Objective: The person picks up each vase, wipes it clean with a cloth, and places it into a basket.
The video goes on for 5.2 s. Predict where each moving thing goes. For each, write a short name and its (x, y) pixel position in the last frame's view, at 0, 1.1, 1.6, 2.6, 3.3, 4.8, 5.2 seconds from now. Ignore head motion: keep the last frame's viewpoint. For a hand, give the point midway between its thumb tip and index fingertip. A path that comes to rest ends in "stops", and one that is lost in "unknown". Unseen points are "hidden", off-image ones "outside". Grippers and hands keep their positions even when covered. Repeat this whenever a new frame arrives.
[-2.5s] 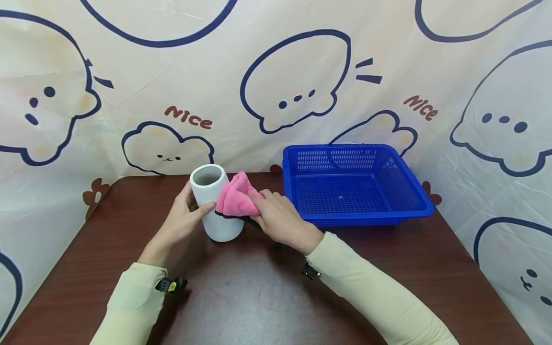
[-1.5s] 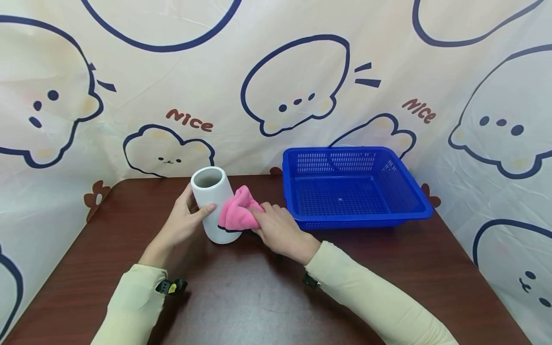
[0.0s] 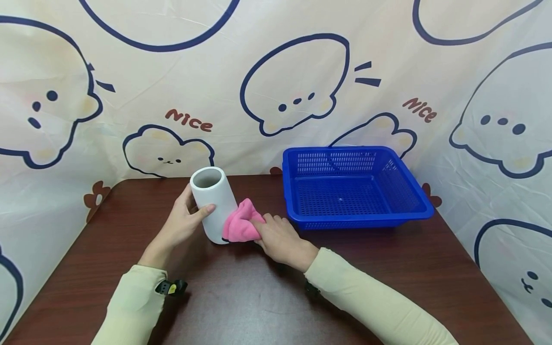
pink cloth: (243, 222) (245, 233) (246, 233) (248, 231) (243, 224) (232, 187) (231, 188)
right hand: (247, 233) (251, 242) (250, 243) (253, 239) (249, 233) (239, 198) (237, 198)

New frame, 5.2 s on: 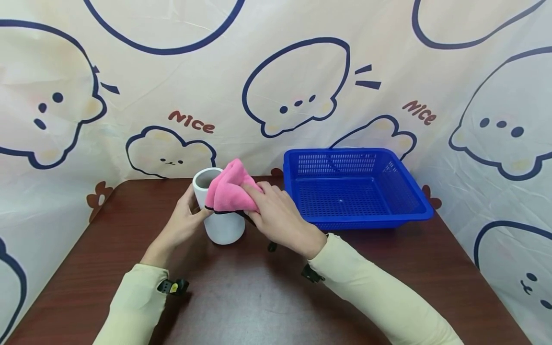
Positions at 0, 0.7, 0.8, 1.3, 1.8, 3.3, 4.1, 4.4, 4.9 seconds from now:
pink cloth: (233, 189) (232, 191) (232, 192) (232, 193) (233, 195) (236, 206) (237, 213) (239, 216) (240, 222)
right hand: (238, 198) (235, 201) (236, 201) (236, 203) (237, 205) (239, 216) (241, 223) (242, 225) (242, 230)

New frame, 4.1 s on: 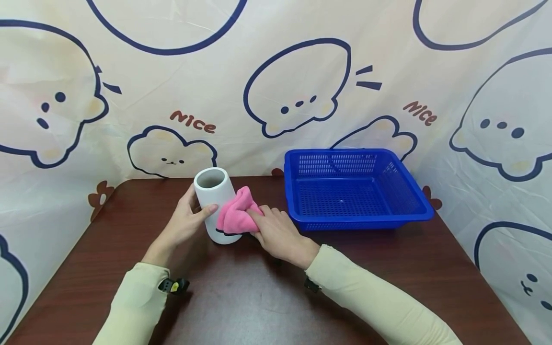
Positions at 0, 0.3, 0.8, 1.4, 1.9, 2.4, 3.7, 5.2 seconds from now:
pink cloth: (238, 213) (240, 216) (241, 221) (242, 228) (244, 232) (246, 235) stops
right hand: (242, 223) (242, 225) (243, 230) (245, 235) (248, 239) (250, 243) stops

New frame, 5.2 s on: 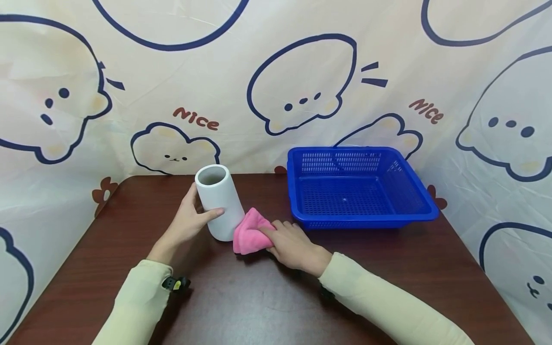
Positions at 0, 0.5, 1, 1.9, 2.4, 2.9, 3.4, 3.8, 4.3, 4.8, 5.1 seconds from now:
pink cloth: (252, 234) (252, 230) (247, 217) (233, 190) (233, 191) (234, 194) (235, 199) (237, 205) (241, 214) (244, 227) (246, 234)
right hand: (255, 239) (256, 236) (252, 227) (238, 199) (237, 199) (238, 203) (239, 207) (241, 213) (243, 222) (245, 234) (248, 242)

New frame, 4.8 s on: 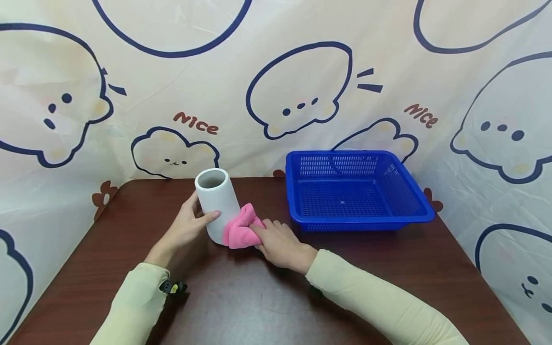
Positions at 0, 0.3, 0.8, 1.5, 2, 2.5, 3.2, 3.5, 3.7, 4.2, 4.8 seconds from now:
pink cloth: (243, 229) (245, 237) (246, 236) (246, 225) (241, 210) (234, 196) (232, 193) (232, 194) (232, 194) (233, 196) (234, 200)
right hand: (244, 236) (247, 244) (248, 244) (249, 234) (246, 218) (240, 204) (237, 201) (236, 201) (236, 202) (237, 204) (238, 207)

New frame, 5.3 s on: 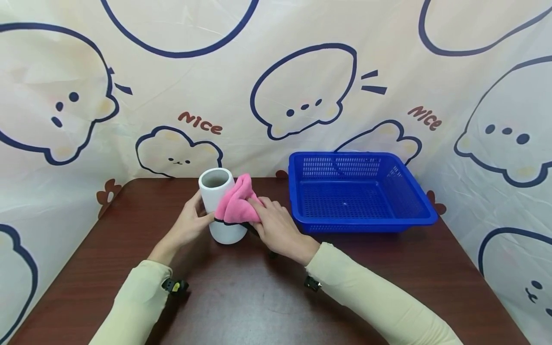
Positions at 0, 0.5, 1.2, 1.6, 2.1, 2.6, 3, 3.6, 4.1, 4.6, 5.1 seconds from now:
pink cloth: (237, 202) (239, 206) (241, 213) (242, 218) (243, 222) (245, 228) (247, 236) (252, 238) (256, 248) (262, 262) (264, 272)
right hand: (242, 210) (243, 214) (244, 218) (245, 226) (247, 230) (247, 236) (252, 244) (254, 244) (260, 251) (267, 266) (262, 271)

